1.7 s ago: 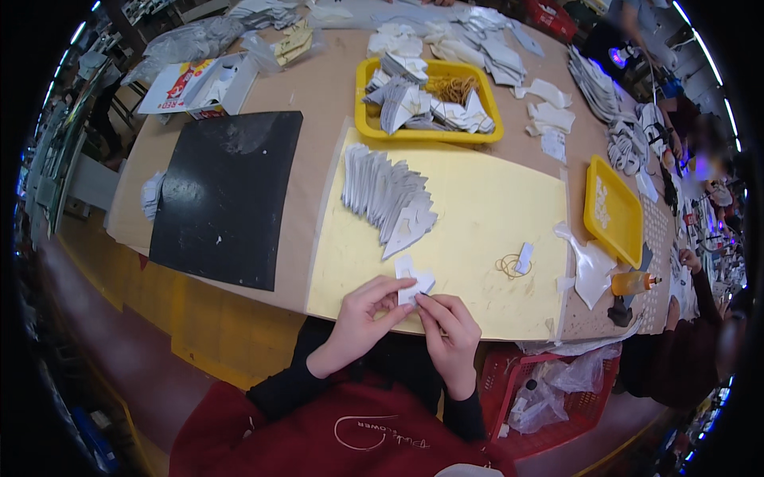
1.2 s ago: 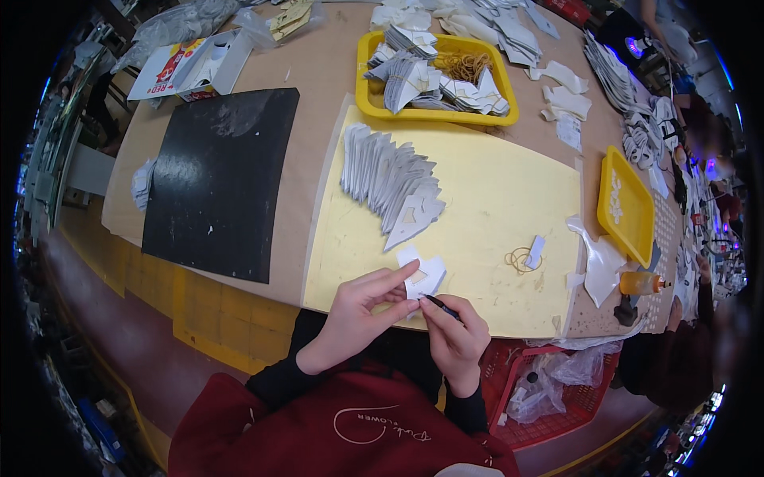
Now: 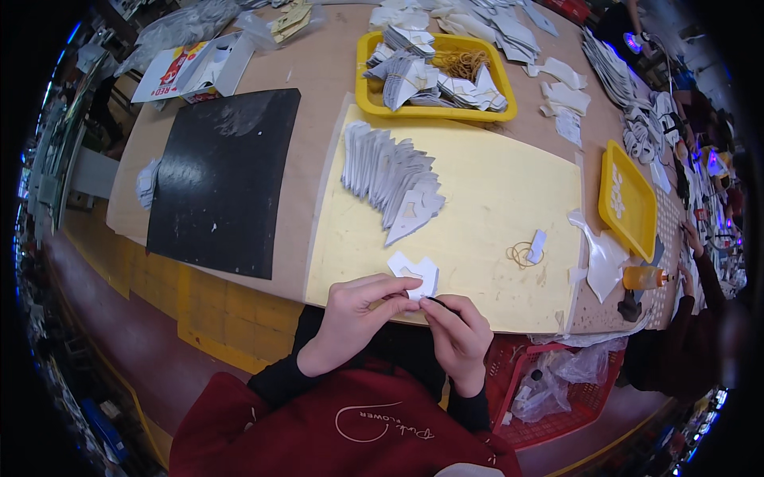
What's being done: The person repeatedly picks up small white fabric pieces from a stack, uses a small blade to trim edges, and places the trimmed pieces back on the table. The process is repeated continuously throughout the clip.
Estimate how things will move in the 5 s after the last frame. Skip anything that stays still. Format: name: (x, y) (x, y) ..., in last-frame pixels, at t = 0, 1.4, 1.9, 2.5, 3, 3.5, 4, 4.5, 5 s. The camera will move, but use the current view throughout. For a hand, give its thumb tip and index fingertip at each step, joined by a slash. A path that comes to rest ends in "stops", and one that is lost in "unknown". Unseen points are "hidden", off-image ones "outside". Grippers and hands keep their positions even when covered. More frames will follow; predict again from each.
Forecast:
small black thread snips: (443, 306) (430, 298) (411, 318) (446, 322) (432, 295) (436, 311) (432, 308) stops
white fabric piece with cutout: (414, 274) (417, 260) (400, 240) (327, 232) stops
white fabric piece with cutout: (413, 215) (413, 215) (413, 215) (414, 210) (420, 274) (409, 279) (406, 277) (407, 277) (413, 278)
left hand: (408, 303)/(414, 281) (410, 293)/(418, 266) (396, 271)/(391, 254) (403, 230)/(396, 212) (405, 294)/(405, 290) (411, 297)/(408, 293) stops
right hand: (428, 312)/(425, 297) (431, 303)/(427, 281) (400, 329)/(378, 307) (435, 325)/(438, 300) (427, 304)/(431, 273) (426, 309)/(426, 286) (420, 311)/(420, 290) (430, 310)/(424, 287) (433, 308)/(426, 288)

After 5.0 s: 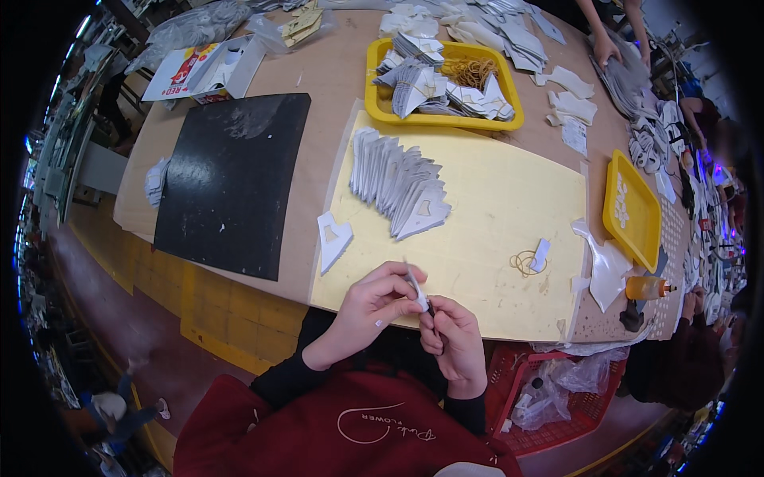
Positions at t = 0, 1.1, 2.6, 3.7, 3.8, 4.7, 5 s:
small black thread snips: (432, 312) (440, 334) (441, 302) (478, 303) (467, 305) (437, 308) (434, 319)
white fabric piece with cutout: (417, 287) (333, 239) stops
white fabric piece with cutout: (424, 212) (428, 210) (415, 314) (441, 306) (435, 306) (414, 293) (416, 294)
left hand: (416, 306)/(412, 301) (417, 228)/(405, 219) (392, 303)/(391, 297) (428, 330)/(428, 324) (427, 331)/(426, 322) (414, 312)/(410, 309) (416, 312)/(413, 310)
right hand: (435, 317)/(429, 298) (429, 334)/(432, 309) (436, 308)/(436, 285) (455, 307)/(462, 291) (446, 306)/(451, 291) (430, 320)/(432, 306) (432, 320)/(431, 307)

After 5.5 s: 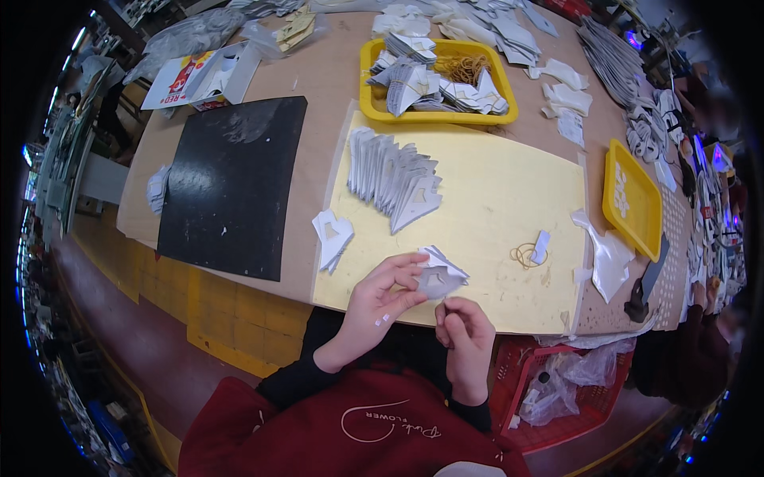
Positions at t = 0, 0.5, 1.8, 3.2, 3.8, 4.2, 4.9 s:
small black thread snips: (444, 310) hidden hidden (484, 289) (452, 284) (492, 292) (435, 315)
white fabric piece with cutout: (437, 281) (424, 265) (422, 292) (336, 239) stops
left hand: (421, 296)/(419, 291) (408, 288)/(411, 275) (403, 317)/(410, 302) (438, 284)/(435, 274) (432, 275)/(430, 267) (395, 363)/(405, 357) (407, 298)/(406, 299)
right hand: (438, 322)/(437, 303) (424, 322)/(418, 302) (492, 335)/(494, 320) (472, 295)/(479, 266) (450, 287)/(455, 277) (478, 297)/(487, 278) (437, 318)/(442, 304)

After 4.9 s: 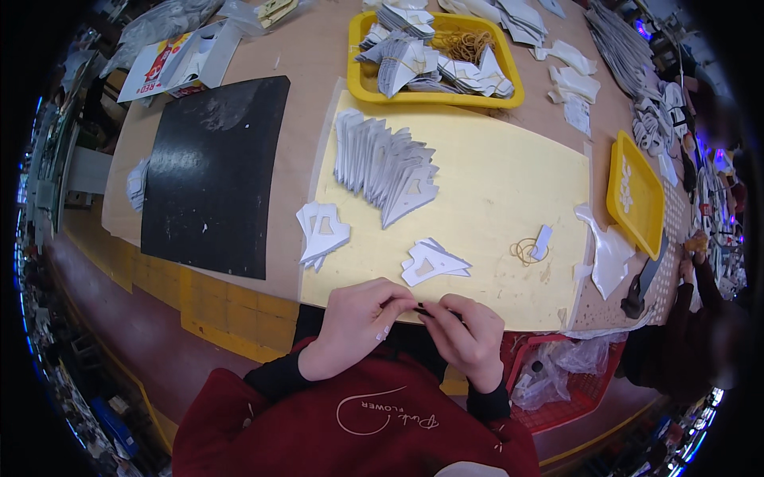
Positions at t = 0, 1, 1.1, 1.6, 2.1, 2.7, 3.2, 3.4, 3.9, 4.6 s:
small black thread snips: (430, 312) (473, 298) (474, 298) (475, 281) (463, 267) (467, 275) (477, 293) (490, 285) (471, 295) (437, 302)
white fabric piece with cutout: (430, 264) (440, 266) (438, 266) (424, 262) (425, 265) (428, 265) (430, 276) (430, 298) (433, 271) (421, 273)
left hand: (400, 296)/(399, 296) (427, 290)/(427, 255) (426, 289)/(422, 247) (425, 275)/(422, 246) outside/(291, 472) (297, 429)/(324, 458) (418, 277)/(413, 258) (419, 290)/(418, 283) (431, 301)/(438, 270) (414, 296)/(427, 281)
right hand: (432, 315)/(437, 302) (443, 290)/(443, 284) (441, 290)/(438, 283) (448, 270)/(451, 255) (441, 262)/(445, 259) (449, 269)/(447, 253) (451, 284)/(446, 275) (462, 277)/(458, 269) (440, 288)/(448, 260) (431, 305)/(434, 289)

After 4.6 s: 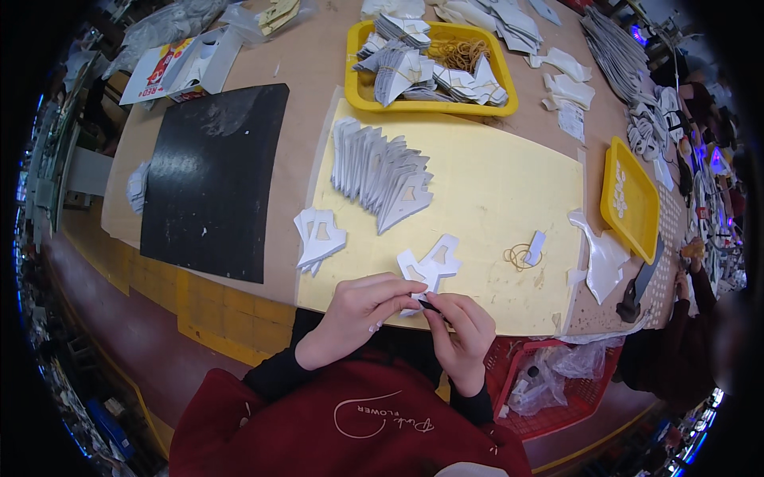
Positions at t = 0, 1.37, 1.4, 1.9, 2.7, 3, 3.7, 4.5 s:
small black thread snips: (431, 306) (438, 307) (438, 304) (418, 326) (434, 309) (416, 326) (418, 302) (412, 314)
white fabric piece with cutout: (415, 278) (437, 281) (440, 282) (382, 241) (323, 236) stops
white fabric piece with cutout: (441, 259) (441, 259) (441, 259) (441, 259) (432, 272) (390, 293) (392, 291) (408, 255)
left hand: (408, 301)/(421, 286) (418, 306)/(412, 276) (420, 305)/(413, 275) (374, 268)/(364, 240) (412, 285)/(407, 271) (393, 312)/(390, 304) (399, 313)/(394, 308) (400, 283)/(389, 282)
right hand: (425, 310)/(428, 294) (439, 316)/(431, 301) (440, 318)/(433, 302) (399, 332)/(382, 315) (423, 311)/(428, 283) (403, 333)/(401, 306) (412, 314)/(412, 297) (400, 331)/(400, 313)

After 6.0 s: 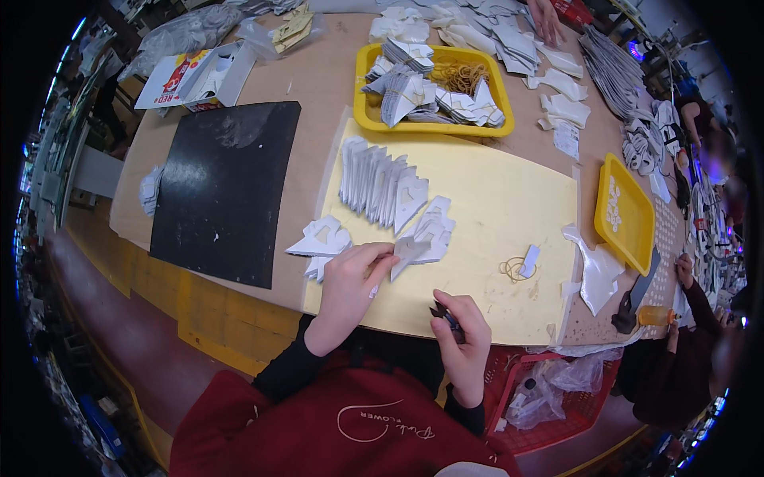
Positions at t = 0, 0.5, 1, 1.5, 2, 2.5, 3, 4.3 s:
small black thread snips: (444, 316) (419, 297) (423, 293) (417, 295) (422, 297) (410, 319) (425, 287) hidden
left hand: (391, 260)/(387, 252) (394, 291)/(401, 269) (399, 295)/(404, 260) (394, 298)/(400, 268) (396, 296)/(407, 267) (394, 280)/(396, 251) (394, 296)/(404, 262) (390, 299)/(404, 266)
right hand: (432, 320)/(437, 293) (415, 303)/(412, 275) (418, 301)/(418, 272) (411, 306)/(412, 276) (417, 307)/(412, 283) (396, 332)/(375, 312) (417, 302)/(416, 285) (415, 303)/(412, 283)

